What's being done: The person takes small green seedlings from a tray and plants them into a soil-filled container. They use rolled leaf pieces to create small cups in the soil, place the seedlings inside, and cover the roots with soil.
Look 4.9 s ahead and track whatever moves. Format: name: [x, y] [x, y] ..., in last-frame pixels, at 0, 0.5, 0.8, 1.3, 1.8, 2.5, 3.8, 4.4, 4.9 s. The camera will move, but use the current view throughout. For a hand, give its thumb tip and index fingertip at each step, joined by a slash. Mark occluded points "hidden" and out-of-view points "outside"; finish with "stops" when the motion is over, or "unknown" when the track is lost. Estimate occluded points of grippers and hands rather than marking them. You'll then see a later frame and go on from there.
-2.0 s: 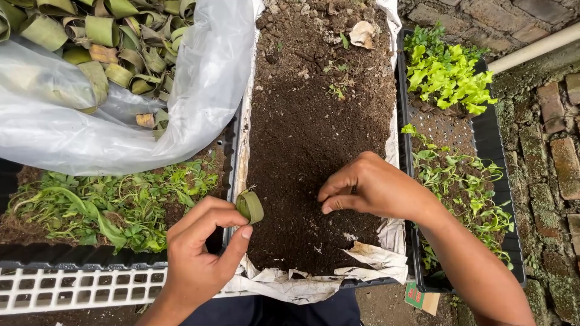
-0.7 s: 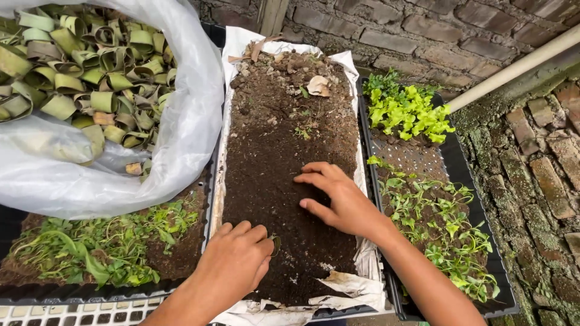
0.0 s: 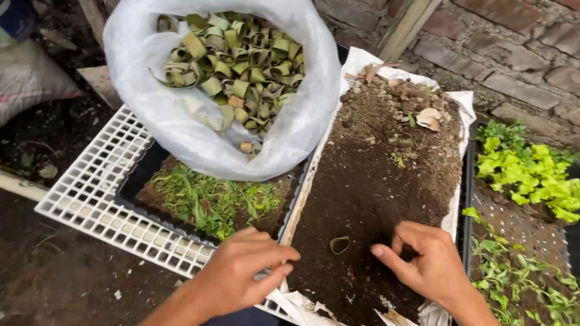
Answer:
broad-leaved seedling: [194, 203] [194, 203] [180, 181] hidden hidden [233, 173] [139, 160] [145, 163] [149, 165]
left hand: [292, 266]/[299, 257] [166, 187]/[182, 168] [172, 162]/[180, 160] [183, 154]/[196, 145] [153, 163]/[155, 169] [219, 176]/[232, 163] [120, 148]/[128, 147] [169, 196]/[158, 192] [123, 158]/[125, 161]
right hand: [375, 247]/[402, 259] [387, 270]/[391, 267] [384, 263]/[385, 262] [380, 264]/[378, 263] [383, 269]/[380, 268] [385, 271]/[380, 268] [382, 278]/[376, 266] stops

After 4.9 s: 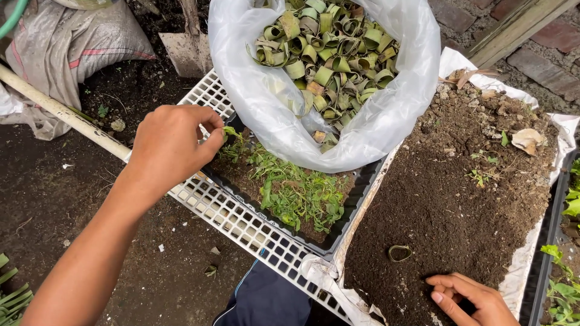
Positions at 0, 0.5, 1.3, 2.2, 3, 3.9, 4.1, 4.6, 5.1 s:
small green seedling: hidden hidden hidden [342, 169] [395, 225] [283, 168] [283, 169] [406, 221] [424, 219]
broad-leaved seedling: [230, 138] [233, 151] stops
left hand: [219, 128]/[219, 131] [274, 169]/[287, 165] [269, 152]/[279, 154] [338, 157]/[336, 158] [400, 246]/[397, 235] [301, 179]/[294, 155] [291, 185]/[278, 172] [406, 222]/[415, 212] [414, 220]/[424, 216]
right hand: [434, 296]/[426, 283] [434, 295]/[425, 281] [433, 295]/[421, 283] [436, 273]/[432, 250] [406, 232]/[410, 221] [369, 210]/[360, 201] [356, 188]/[350, 154] [485, 239]/[488, 217] [391, 259]/[413, 237]

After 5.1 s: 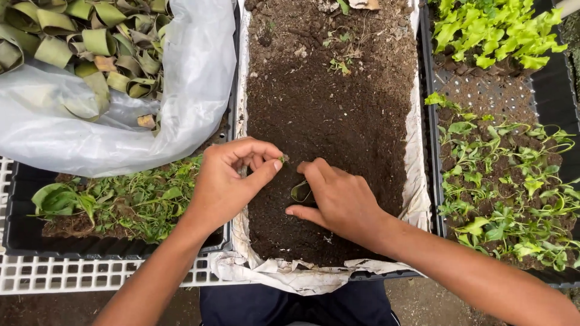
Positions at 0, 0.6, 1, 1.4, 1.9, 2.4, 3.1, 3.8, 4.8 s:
rolled green leaf cup: [301, 192] [288, 194] [289, 194] [287, 203] [292, 201] [295, 202] [294, 197] [302, 192] [268, 220]
small green seedling: [285, 158] [299, 187] [290, 175] [293, 179] [292, 179] [293, 180] [295, 181] [303, 187] [294, 190]
left hand: [276, 165]/[282, 156] [297, 189]/[299, 190] [287, 179]/[290, 175] [289, 183]/[293, 179] [288, 182]/[290, 181] [289, 184]/[292, 183] [293, 183]/[292, 185] [295, 190]/[296, 190] [282, 192]/[283, 202]
right hand: [289, 207]/[300, 172] [299, 208]/[299, 196] [295, 204]/[294, 186] [304, 208]/[299, 177] [296, 207]/[300, 201] [300, 218]/[292, 202] [296, 207]/[291, 199] [295, 208]/[291, 162] [313, 144]/[313, 144]

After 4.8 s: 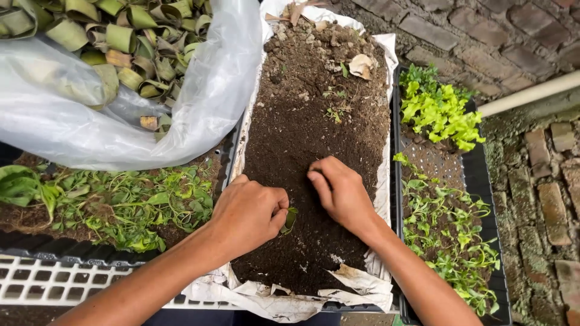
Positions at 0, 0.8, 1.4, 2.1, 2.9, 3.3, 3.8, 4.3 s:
small green seedling: [291, 210] [290, 219] [285, 224] stops
left hand: [280, 210]/[278, 219] [276, 216]/[269, 227] [279, 224]/[272, 227] [276, 221]/[273, 225] [274, 224]/[267, 234] [272, 222]/[270, 231] stops
right hand: [311, 172]/[308, 173] [345, 200]/[337, 199] [357, 206]/[338, 228] [309, 242]/[307, 222] [330, 206]/[340, 174] [316, 256]/[307, 244] [303, 252]/[296, 225] [296, 274]/[276, 237]

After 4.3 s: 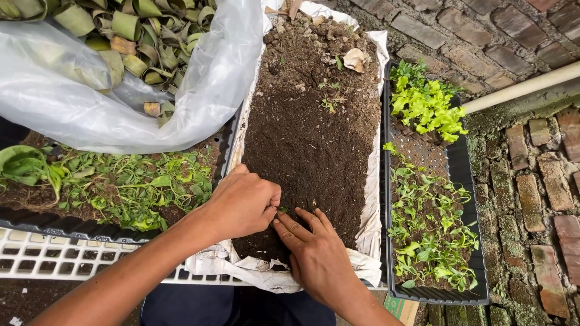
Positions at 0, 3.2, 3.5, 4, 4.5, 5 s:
left hand: [268, 204]/[269, 214] [232, 196]/[228, 186] [242, 208]/[246, 191] [247, 209]/[252, 195] [82, 35]/[70, 12] outside
right hand: [293, 256]/[274, 220] [422, 174]/[423, 170] [405, 166]/[408, 167] [305, 240]/[334, 241] unknown

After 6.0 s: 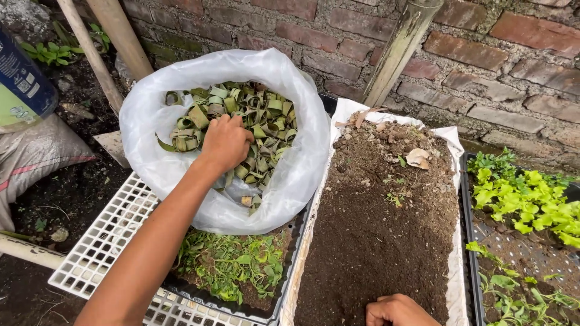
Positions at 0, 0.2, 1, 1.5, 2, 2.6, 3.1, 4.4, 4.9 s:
rolled green leaf cup: hidden hidden [245, 126] [363, 277] [400, 285] [445, 272] [434, 272] [430, 278] [368, 307]
left hand: [243, 140]/[247, 141] [234, 140]/[237, 140] [238, 131]/[241, 136] [352, 267]/[353, 279] [349, 323]/outside outside outside [387, 196]/[393, 164] [264, 235]/[270, 221]
right hand: outside [357, 325]/outside outside [368, 308]/[377, 251] [393, 298]/[392, 276] [436, 281]/[437, 261] [429, 284]/[428, 263] [421, 288]/[418, 265] [361, 325]/[359, 303]

